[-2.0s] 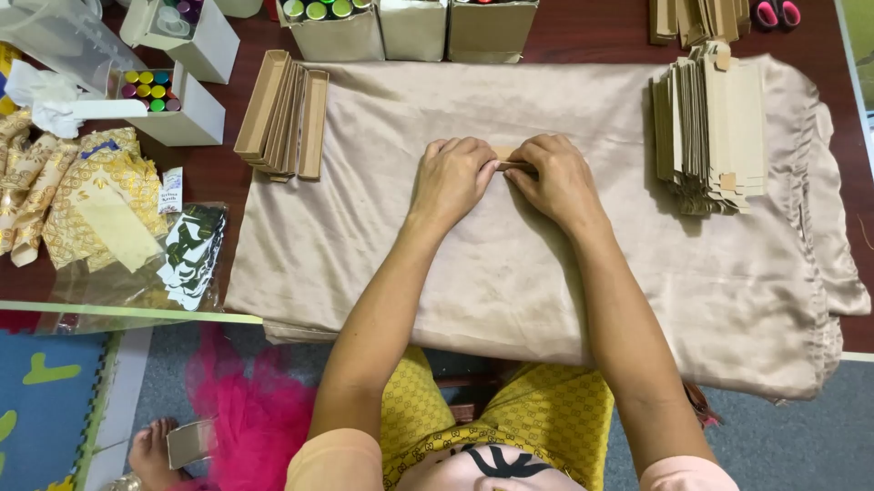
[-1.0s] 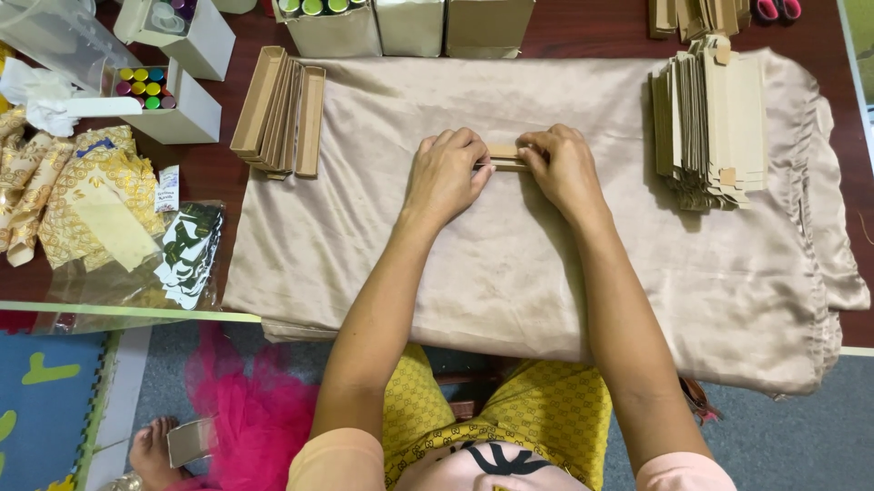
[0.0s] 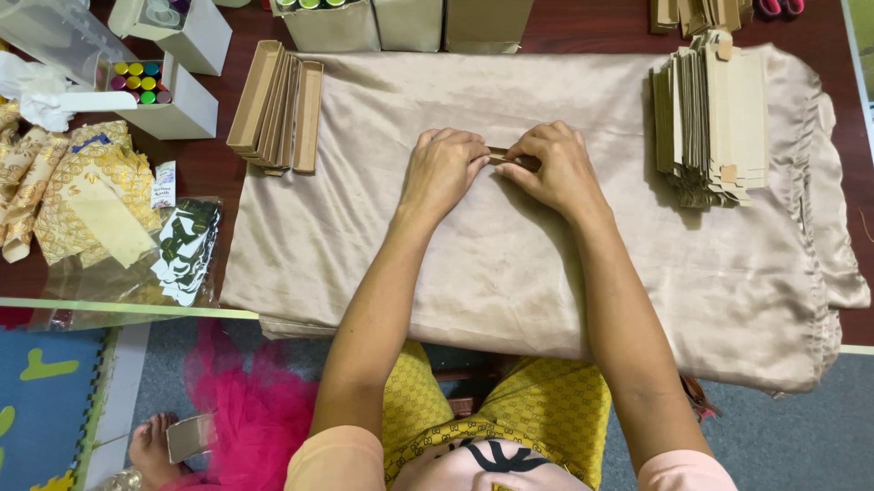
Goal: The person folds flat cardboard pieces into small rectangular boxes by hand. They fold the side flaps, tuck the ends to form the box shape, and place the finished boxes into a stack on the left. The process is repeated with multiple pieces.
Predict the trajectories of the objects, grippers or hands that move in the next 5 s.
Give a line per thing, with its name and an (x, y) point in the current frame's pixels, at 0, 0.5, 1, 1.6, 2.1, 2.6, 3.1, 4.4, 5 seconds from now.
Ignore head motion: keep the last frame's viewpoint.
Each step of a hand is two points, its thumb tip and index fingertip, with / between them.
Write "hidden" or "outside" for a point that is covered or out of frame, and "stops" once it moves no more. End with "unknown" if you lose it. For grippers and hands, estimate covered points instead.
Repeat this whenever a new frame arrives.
narrow brown cardboard box: (497, 155) (500, 158) (495, 163) (501, 193) (500, 198) (500, 204) (502, 206) (503, 208) (514, 207)
left hand: (486, 160)/(488, 157) (488, 170)/(492, 163) (491, 185)/(497, 149) (500, 173)/(499, 143) (501, 178)/(501, 142) (501, 185)/(499, 151) (498, 186)/(498, 151) (495, 187)/(497, 145) (483, 167)/(495, 149)
right hand: (504, 171)/(511, 161) (514, 169)/(516, 159) (530, 139)/(537, 122) (514, 158)/(521, 136) (513, 163)/(510, 144) (513, 160)/(509, 139) (514, 157)/(511, 146) (508, 152)/(505, 139) (495, 166)/(503, 146)

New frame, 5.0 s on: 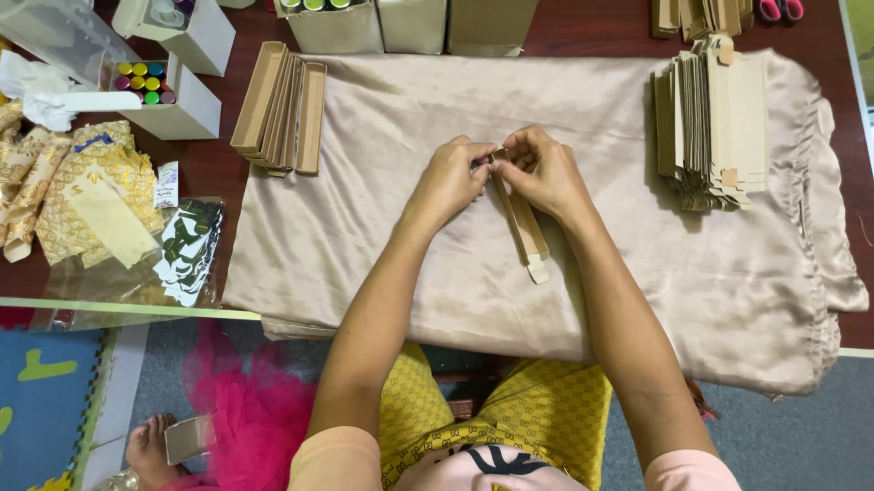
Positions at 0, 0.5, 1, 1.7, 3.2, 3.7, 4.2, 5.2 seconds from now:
narrow brown cardboard box: (518, 209) (523, 178) (492, 167) (497, 189) (501, 210) (501, 214) (501, 215) (517, 214)
left hand: (487, 169)/(499, 151) (488, 177)/(503, 138) (494, 182)/(494, 156) (495, 172)/(496, 153) (499, 196)/(494, 161) (496, 201)/(497, 165) (499, 203)/(498, 166) (483, 175)/(495, 164)
right hand: (500, 168)/(507, 148) (503, 180)/(501, 163) (518, 163)/(518, 153) (508, 166)/(515, 149) (514, 163)/(512, 149) (501, 167)/(503, 160) (504, 168)/(502, 164) (494, 192)/(501, 152)

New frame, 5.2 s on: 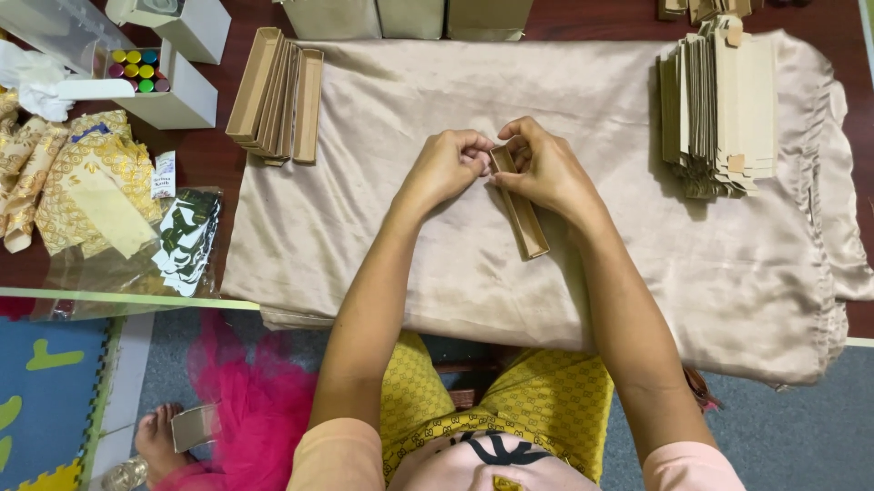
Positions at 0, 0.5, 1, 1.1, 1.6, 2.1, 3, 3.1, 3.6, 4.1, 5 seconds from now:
narrow brown cardboard box: (519, 203) (516, 169) (506, 151) (505, 150) (501, 147) (499, 150) (491, 123) (494, 121) (522, 136) (503, 148) (501, 147)
left hand: (484, 164)/(496, 152) (486, 175)/(497, 139) (481, 160)/(479, 153) (480, 158)/(478, 153) (481, 158)/(480, 153) (480, 156)/(482, 151) (492, 171)/(491, 155) (499, 175)/(494, 154) (492, 171)/(489, 160) (478, 161)/(476, 156) (483, 154)/(491, 149)
right hand: (496, 181)/(502, 140) (496, 178)/(495, 146) (513, 163)/(513, 157) (512, 162)/(513, 155) (519, 158)/(521, 145) (519, 169)/(519, 156) (499, 185)/(502, 161) (503, 186)/(502, 158) (515, 159)/(521, 146) (522, 162)/(527, 155) (798, 313)/(777, 328)

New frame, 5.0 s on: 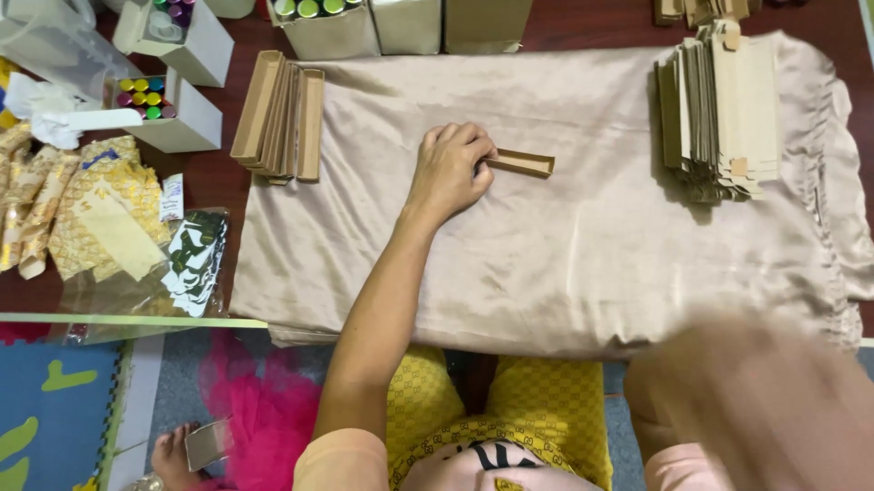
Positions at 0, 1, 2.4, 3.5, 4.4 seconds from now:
narrow brown cardboard box: (501, 160) (503, 160) (525, 147) (512, 166) (495, 143)
left hand: (483, 167)/(491, 161) (488, 167)/(489, 165) (503, 196)/(502, 174) (499, 179)/(494, 172) (498, 182)/(498, 177)
right hand: (807, 325)/(785, 343) (556, 201)/(543, 186) (508, 211)/(507, 186) (522, 181)/(528, 172) (507, 208)/(511, 200)

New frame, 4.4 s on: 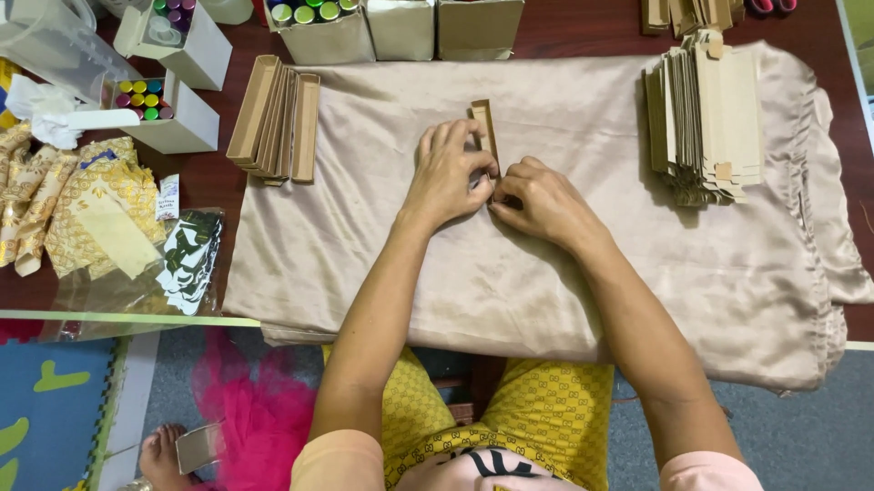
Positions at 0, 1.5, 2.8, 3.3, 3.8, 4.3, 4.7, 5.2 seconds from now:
narrow brown cardboard box: (485, 147) (509, 165) (508, 169) (489, 154) (305, 111) (301, 117) stops
left hand: (488, 185)/(487, 180) (472, 172)/(472, 168) (474, 180)/(479, 177) (449, 187)/(451, 182) (297, 175)/(297, 174) (291, 179)/(297, 178) (301, 173)/(302, 178) (333, 176)/(330, 158)
right hand: (496, 210)/(501, 203) (535, 182)/(540, 174) (529, 176)/(531, 168) (522, 172)/(528, 128) (514, 171)/(521, 138) (515, 171)/(519, 146) (514, 170)/(519, 144) (555, 139)/(564, 122)

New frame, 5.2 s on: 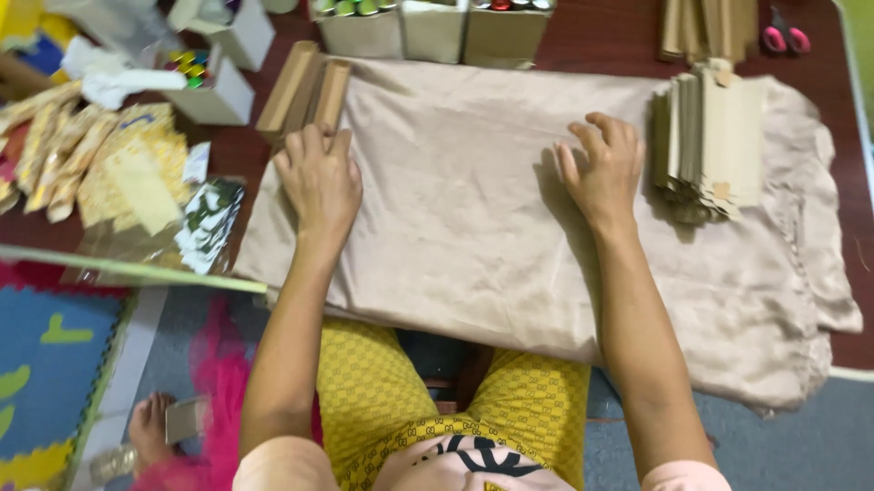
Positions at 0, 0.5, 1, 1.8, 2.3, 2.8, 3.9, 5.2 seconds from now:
flat beige cardboard blank: (732, 138) (733, 139) (687, 87) (495, 144) (517, 141) stops
left hand: (349, 160)/(349, 142) (528, 189)/(534, 170) (527, 161)/(540, 137) (519, 165)/(506, 152) (493, 175)/(481, 141) (489, 161)/(476, 155) (490, 151)/(498, 131) (516, 174)/(501, 133)
right hand: (563, 148)/(572, 132) (699, 146)/(703, 150) (655, 120)/(669, 119) (518, 176)/(526, 171) (550, 174)/(562, 171) (533, 161)/(537, 155) (534, 150)/(534, 136) (522, 164)/(536, 135)

